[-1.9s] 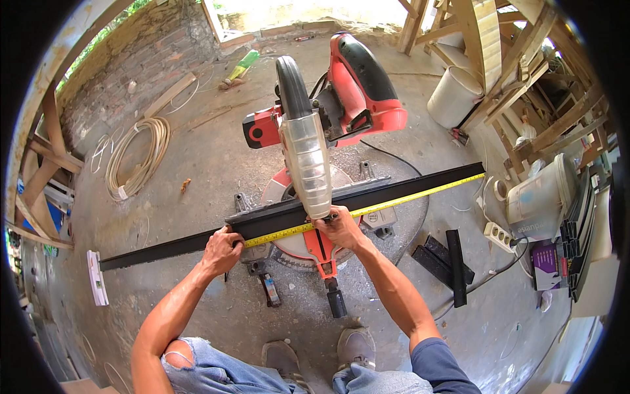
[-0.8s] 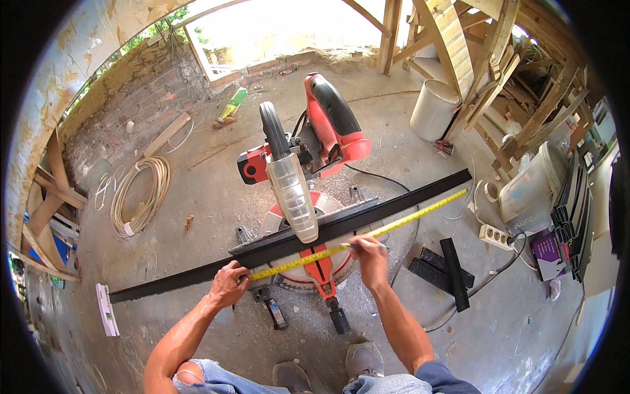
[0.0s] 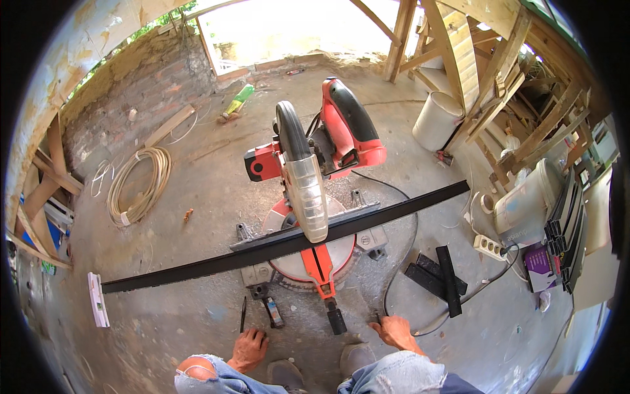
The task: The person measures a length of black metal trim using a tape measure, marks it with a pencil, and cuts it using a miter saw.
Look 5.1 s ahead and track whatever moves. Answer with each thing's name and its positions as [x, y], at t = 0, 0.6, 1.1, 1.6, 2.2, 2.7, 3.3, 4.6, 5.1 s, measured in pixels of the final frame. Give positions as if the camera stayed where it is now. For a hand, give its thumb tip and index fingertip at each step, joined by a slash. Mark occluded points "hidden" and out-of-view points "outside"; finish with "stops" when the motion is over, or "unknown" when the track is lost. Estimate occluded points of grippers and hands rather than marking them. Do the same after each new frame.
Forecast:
dark pencil: [378, 317] [359, 324] stops
long black metal trim: [293, 243] [282, 249] [292, 242] [296, 242] [346, 222] [335, 227] [338, 219] [369, 218] [284, 249]
red and black miter saw: [309, 172] [309, 172] [313, 179] [321, 194] [322, 219] [326, 217] [332, 233] [325, 221] [308, 206]
left hand: [270, 342]/[266, 334] [237, 277]/[216, 247] [246, 269]/[232, 255] [252, 267]/[233, 253] [269, 263]/[266, 241] [256, 270]/[254, 256] [259, 272]/[258, 260] [270, 257]/[272, 246] [282, 263]/[280, 249]
right hand: [370, 325]/[386, 330] [310, 73]/[337, 66] [330, 106]/[340, 106] [349, 117]/[362, 126] [355, 142]/[345, 164] [362, 183]/[356, 184] [367, 211]/[363, 198] [369, 205]/[359, 199] [367, 173]/[353, 171]

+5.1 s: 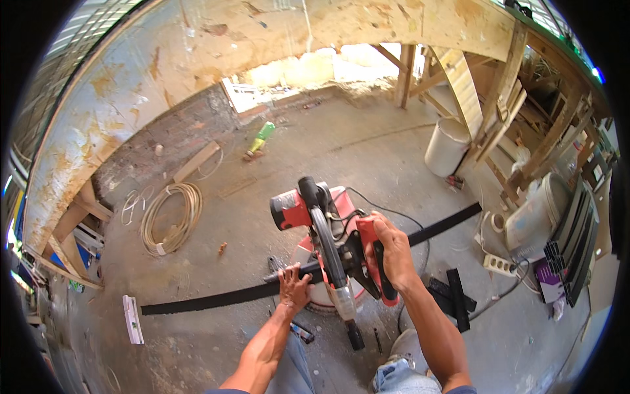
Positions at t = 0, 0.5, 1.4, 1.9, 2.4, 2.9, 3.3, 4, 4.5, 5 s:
long black metal trim: [310, 275] [308, 275] [309, 272] [307, 272] [305, 273] [305, 273] [305, 272] [378, 250] stops
right hand: [376, 221]/[366, 215] [377, 228]/[369, 221] [379, 234]/[371, 226] [377, 239]/[370, 228] stops

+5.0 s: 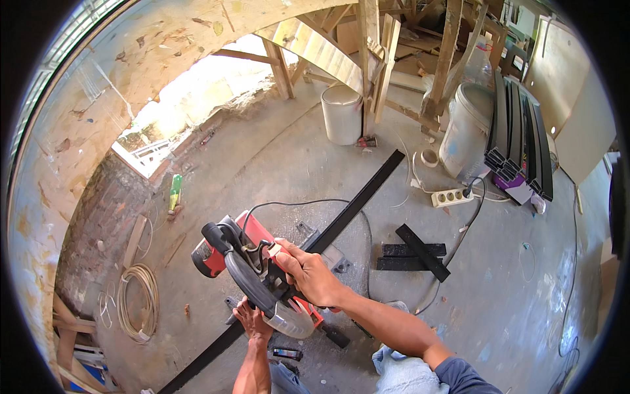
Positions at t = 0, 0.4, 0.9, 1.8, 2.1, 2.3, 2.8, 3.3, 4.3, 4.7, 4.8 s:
long black metal trim: [316, 246] [314, 251] [307, 252] [305, 255] [302, 255] [301, 257] stops
red and black miter saw: [254, 271] [256, 272] [252, 273] [259, 274] [260, 274] [265, 272] stops
right hand: [279, 255]/[276, 240] [278, 256]/[279, 243] [276, 257]/[276, 242] [278, 260]/[279, 243] [279, 262]/[280, 245] [280, 263]/[280, 242] [282, 266]/[281, 254] [282, 266]/[279, 248] [285, 268]/[281, 248] stops

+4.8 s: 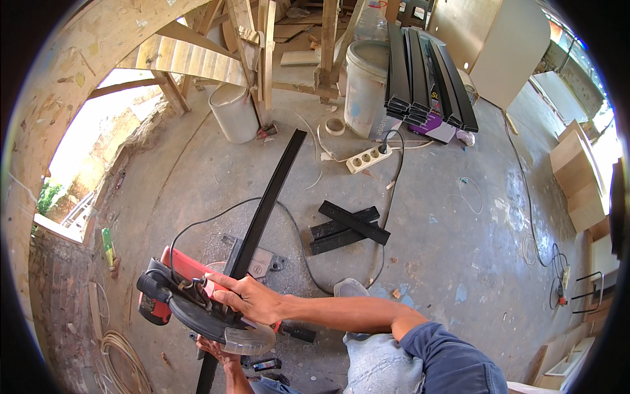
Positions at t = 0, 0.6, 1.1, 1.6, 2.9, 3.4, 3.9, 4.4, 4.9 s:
long black metal trim: [238, 270] [234, 270] [235, 271] [231, 273] [237, 271] [234, 272] [236, 273] [230, 269] [205, 390]
red and black miter saw: [200, 301] [196, 304] [197, 302] [195, 305] [203, 303] [199, 304] [203, 305] [190, 309] [180, 298]
left hand: [236, 331]/[217, 326] [235, 333]/[215, 329] [234, 333]/[216, 327] [234, 333]/[217, 327] [236, 332]/[217, 326] [234, 333]/[216, 328] [234, 332]/[218, 326] [227, 339]/[211, 330] [222, 338]/[214, 332]
right hand: [216, 294]/[209, 275] [212, 292]/[204, 271] [214, 294]/[208, 276] [219, 297]/[211, 280] [230, 297]/[220, 279] [225, 297]/[216, 279] [241, 303]/[227, 284] [188, 293]/[181, 269] [121, 250]/[137, 250]

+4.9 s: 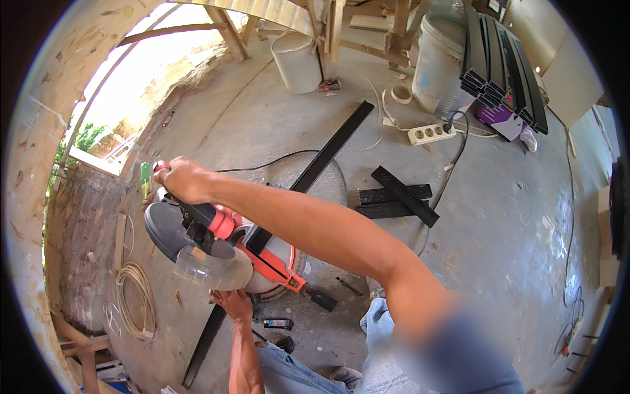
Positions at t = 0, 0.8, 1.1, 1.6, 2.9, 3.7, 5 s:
tape measure with yellow blade: [285, 345] [285, 345] [285, 345] [285, 345] hidden [308, 328] [219, 351]
long black metal trim: [209, 335] [215, 321] stops
shorter black metal trim piece: [315, 169] [309, 174] [324, 171] [335, 158] [161, 229] hidden outside
red and black miter saw: [207, 236] [203, 224] stops
left hand: [242, 285]/[235, 278] [256, 250]/[267, 251] [270, 241]/[275, 241] [305, 286]/[304, 280] [195, 382]/[158, 312] unknown
right hand: [153, 177]/[171, 180] [254, 166]/[255, 164] [328, 169]/[338, 173] [312, 175]/[325, 162] [243, 337]/[216, 309] [309, 346]/[298, 334] outside/[172, 368]

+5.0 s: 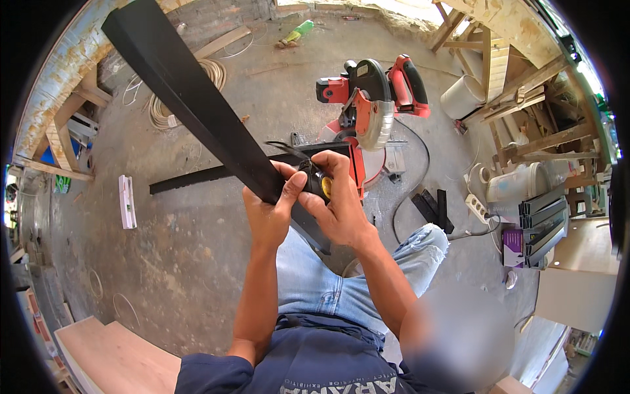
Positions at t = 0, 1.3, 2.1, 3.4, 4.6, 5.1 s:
tape measure with yellow blade: [315, 183] [397, 214] [353, 219] [423, 220] [405, 217] [375, 192]
shorter black metal trim piece: [236, 148] [216, 168] [213, 187] [225, 230] [232, 220] [224, 202]
left hand: [303, 174]/[294, 168] [203, 176]/[235, 146] [211, 207]/[244, 166] [128, 222]/[132, 200] [129, 219]/[146, 187] [182, 200]/[207, 167]
right hand: [304, 198]/[319, 160] [389, 217]/[387, 206] [346, 225]/[342, 211] [411, 234]/[411, 210] [395, 231]/[394, 208] [365, 206]/[361, 187]

